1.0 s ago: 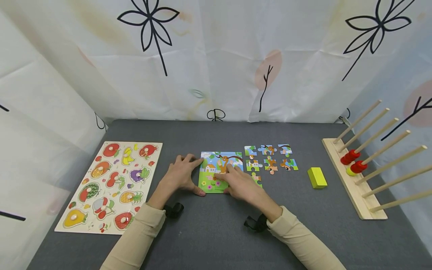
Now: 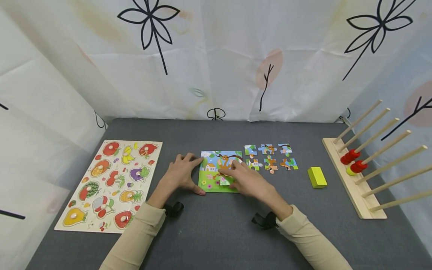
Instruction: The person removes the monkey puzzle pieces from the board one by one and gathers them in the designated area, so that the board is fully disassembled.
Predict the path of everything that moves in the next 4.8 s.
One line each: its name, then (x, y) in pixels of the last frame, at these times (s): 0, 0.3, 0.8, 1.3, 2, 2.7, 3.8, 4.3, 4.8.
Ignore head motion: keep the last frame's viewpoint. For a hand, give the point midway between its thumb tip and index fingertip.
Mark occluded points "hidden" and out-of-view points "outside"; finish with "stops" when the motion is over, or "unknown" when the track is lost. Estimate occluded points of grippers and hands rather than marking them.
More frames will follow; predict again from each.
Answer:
green jigsaw edge piece with monkey's chin: (225, 181) (232, 179) (244, 177) (260, 178) (274, 180) (273, 181) hidden (276, 181) (276, 181)
right hand: (223, 182) (227, 180) (242, 178) (256, 178) (270, 181) (268, 183) (249, 180) (236, 183) (229, 186)

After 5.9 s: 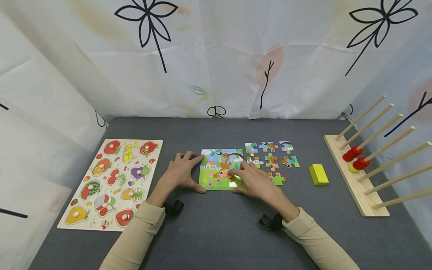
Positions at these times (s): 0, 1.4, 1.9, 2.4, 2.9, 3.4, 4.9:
green jigsaw corner piece with monkey's arm: (236, 181) (236, 182) (236, 182) (236, 180) (242, 179) (257, 177) (294, 177)
right hand: (229, 186) (231, 186) (232, 184) (232, 182) (239, 181) (255, 178) (292, 178)

